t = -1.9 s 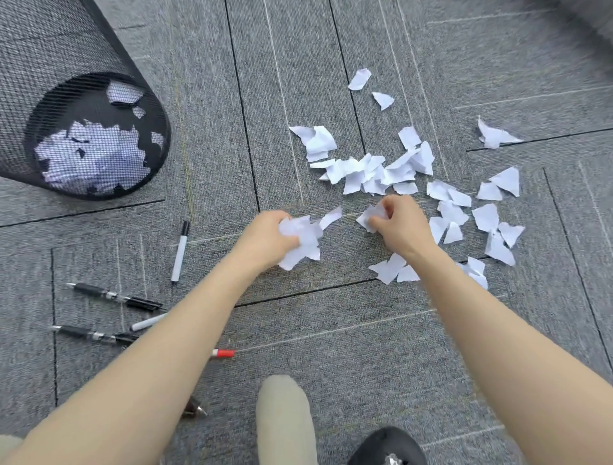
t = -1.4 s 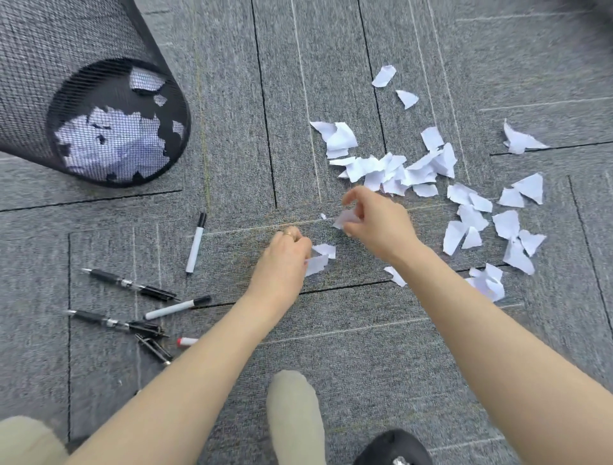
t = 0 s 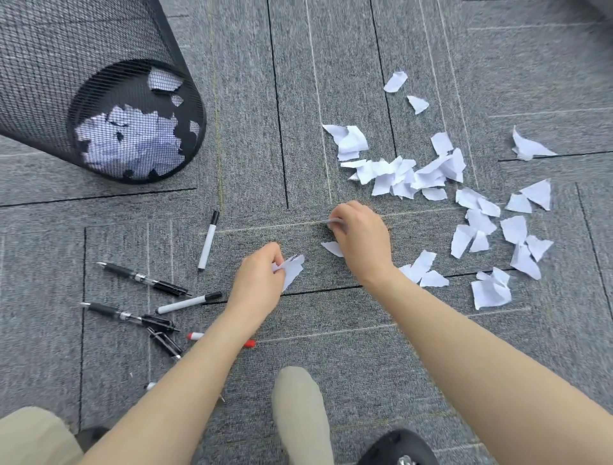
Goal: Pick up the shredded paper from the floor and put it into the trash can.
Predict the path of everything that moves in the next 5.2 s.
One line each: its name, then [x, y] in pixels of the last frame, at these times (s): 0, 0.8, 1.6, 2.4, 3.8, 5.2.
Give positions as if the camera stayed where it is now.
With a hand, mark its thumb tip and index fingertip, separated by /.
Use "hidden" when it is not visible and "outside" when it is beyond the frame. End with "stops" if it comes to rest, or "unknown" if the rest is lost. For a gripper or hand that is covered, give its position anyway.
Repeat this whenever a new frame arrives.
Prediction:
handful of white paper scraps: [289, 269] [280, 160] outside hidden hidden hidden
handful of white paper scraps: [334, 223] [340, 251] outside hidden hidden hidden
handful of white paper scraps: [422, 271] [422, 271] [422, 271] [422, 271] hidden [497, 253]
left hand: [273, 266]/[278, 271] [272, 154]/[252, 155] outside [400, 263]/[400, 250] [415, 261]/[418, 263] [462, 245]/[471, 249]
right hand: [331, 218]/[332, 223] [336, 249]/[337, 258] outside [465, 278]/[466, 270] [444, 283]/[447, 275] [493, 283]/[493, 285]

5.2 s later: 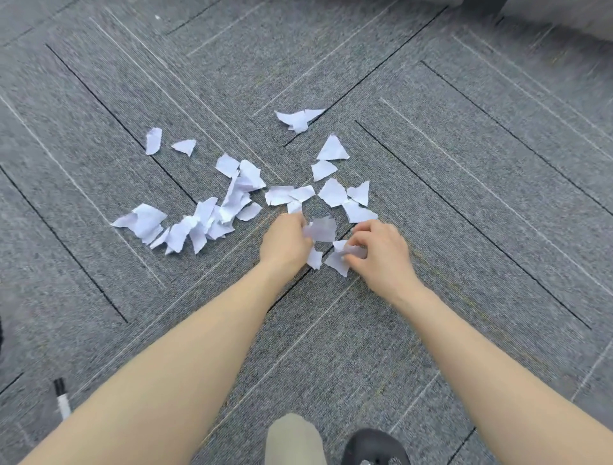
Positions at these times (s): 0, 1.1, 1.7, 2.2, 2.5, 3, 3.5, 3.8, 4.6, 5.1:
handful of white paper scraps: [320, 231] [299, 193] [284, 201] [251, 204] [239, 217] outside outside hidden hidden hidden
handful of white paper scraps: [345, 255] [335, 260] [351, 204] [343, 200] [342, 204] [214, 194] hidden hidden hidden hidden
left hand: [302, 237]/[302, 240] [277, 196]/[281, 195] [275, 215]/[272, 197] [249, 221]/[240, 194] [241, 236]/[239, 222] outside outside unknown
right hand: [343, 252]/[347, 252] [349, 252]/[342, 252] [354, 209]/[359, 195] [355, 205]/[352, 170] [357, 206]/[356, 208] [201, 197]/[193, 199] unknown

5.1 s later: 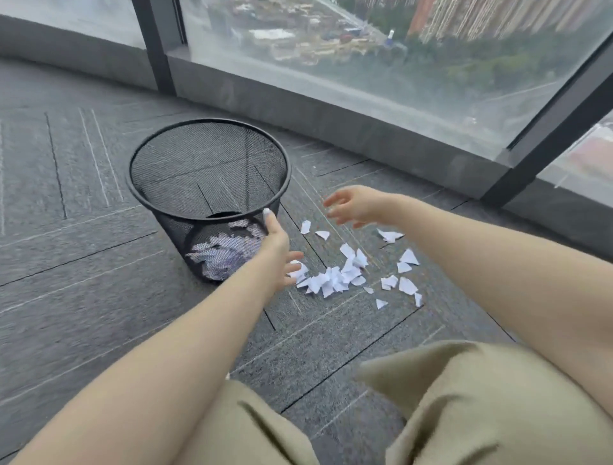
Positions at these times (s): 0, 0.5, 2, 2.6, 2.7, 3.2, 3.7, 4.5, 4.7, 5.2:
handful of white paper scraps: [313, 230] [313, 230] [328, 231] [342, 229] [358, 237] [362, 261] [355, 262] [383, 300] stops
handful of white paper scraps: [389, 235] [389, 235] [398, 243] [409, 254] [408, 259] [407, 263] [418, 263] [408, 270] [403, 270] [402, 266]
left hand: [270, 208]/[282, 242] [339, 261]/[330, 254] [329, 229]/[328, 230] [347, 229]/[341, 231] [362, 237]/[357, 238] [354, 258]/[360, 259] [356, 262]/[356, 251] [378, 298]/[374, 284] [387, 299]/[375, 287] [374, 296]/[373, 292]
right hand: [329, 213]/[322, 207] [395, 255]/[391, 254] [398, 244]/[397, 240] [408, 255]/[409, 251] [407, 265]/[407, 257] [407, 266]/[409, 256] [411, 266]/[415, 268] [401, 272]/[410, 278] [399, 271]/[401, 270] [401, 268]/[403, 271]

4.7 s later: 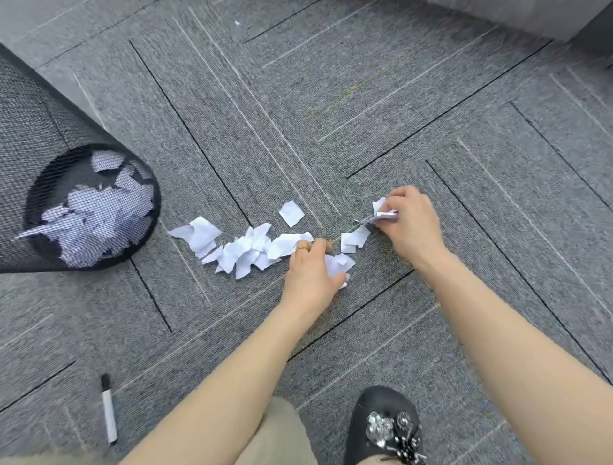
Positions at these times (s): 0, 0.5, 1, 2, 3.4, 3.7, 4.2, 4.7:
handful of white paper scraps: [338, 266] [340, 267] [328, 275] [246, 262] hidden hidden hidden hidden
handful of white paper scraps: [381, 216] [378, 211] [351, 244] [348, 242] hidden hidden hidden hidden
left hand: [344, 272]/[329, 250] [323, 269]/[325, 259] [316, 277]/[326, 279] [247, 269]/[249, 265] outside outside [254, 252]/[257, 242] [220, 241]/[185, 238]
right hand: [374, 218]/[379, 214] [377, 213]/[379, 219] [353, 255]/[356, 233] [347, 248]/[351, 244] [40, 160]/[11, 149] [336, 227]/[335, 215] [392, 246]/[392, 248] [319, 246]/[328, 231]

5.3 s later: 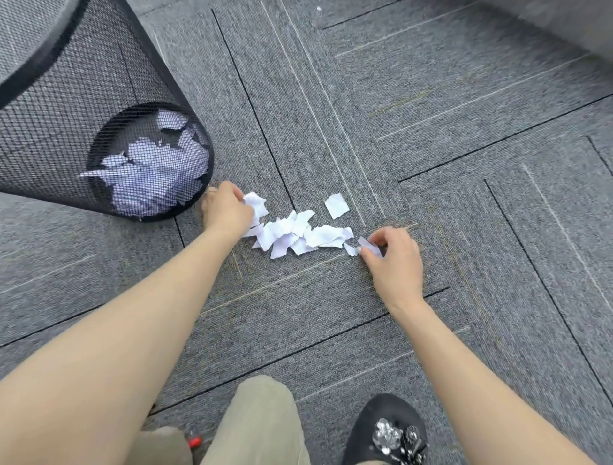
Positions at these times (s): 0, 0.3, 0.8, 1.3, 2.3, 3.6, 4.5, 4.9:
handful of white paper scraps: [253, 208] [257, 205] [263, 221] [282, 234] [301, 236] [281, 255] [260, 250] [243, 232]
handful of white paper scraps: [369, 247] [371, 253] [336, 232] [328, 237] [349, 237] [389, 263] [324, 223] [321, 229]
left hand: [240, 209]/[242, 198] [259, 191]/[239, 182] [245, 206]/[248, 197] [268, 225]/[269, 219] [276, 240]/[283, 219] [263, 261]/[267, 267] [250, 259]/[258, 255] [239, 240]/[247, 241]
right hand: [360, 245]/[370, 238] [367, 251]/[374, 239] [323, 231]/[326, 231] [321, 239]/[328, 234] [344, 246]/[349, 232] [374, 260]/[382, 259] [317, 223]/[323, 234] [314, 229]/[317, 235]

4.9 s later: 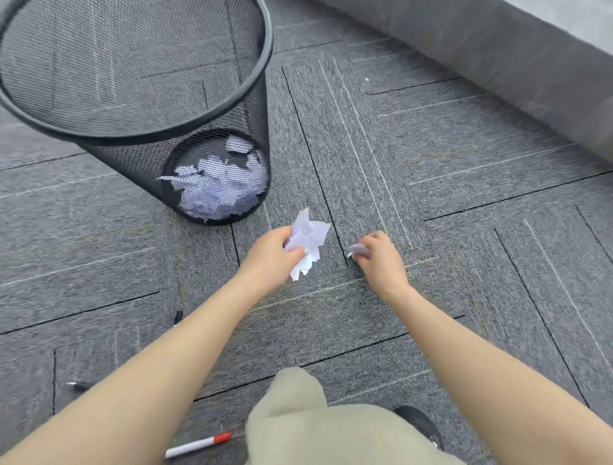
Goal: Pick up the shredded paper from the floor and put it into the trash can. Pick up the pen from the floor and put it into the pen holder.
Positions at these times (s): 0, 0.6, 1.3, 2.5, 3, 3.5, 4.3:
handful of white paper scraps: [306, 241] [309, 170] hidden hidden hidden hidden hidden
handful of white paper scraps: [358, 250] [366, 240] [174, 108] hidden hidden hidden hidden
white marker with black cap: [178, 318] [178, 318] [178, 318] [153, 353] [151, 386] [157, 435] [149, 349]
white marker with black cap: hidden hidden [156, 411] [156, 411] [146, 385] [150, 435] [140, 355]
white marker with red cap: [196, 445] [196, 445] [196, 445] [196, 445] [196, 445] [196, 445] [142, 350]
black click pen: [81, 386] [81, 386] [81, 386] [131, 408] [88, 407] outside [89, 405]
black click pen: hidden hidden outside [120, 420] [80, 416] outside [88, 406]
black click pen: hidden hidden outside outside outside outside [66, 417]
white marker with black cap: hidden hidden hidden hidden outside outside [93, 422]
left hand: [303, 246]/[309, 248] [310, 182]/[317, 171] [121, 89]/[109, 69] [99, 430]/[110, 412] [77, 413]/[81, 401] outside [113, 416]/[112, 423]
right hand: [353, 250]/[354, 255] [352, 231]/[358, 231] [141, 76]/[154, 55] [150, 353]/[157, 351] [145, 389]/[157, 378] [144, 427]/[159, 417] [141, 365]/[150, 376]

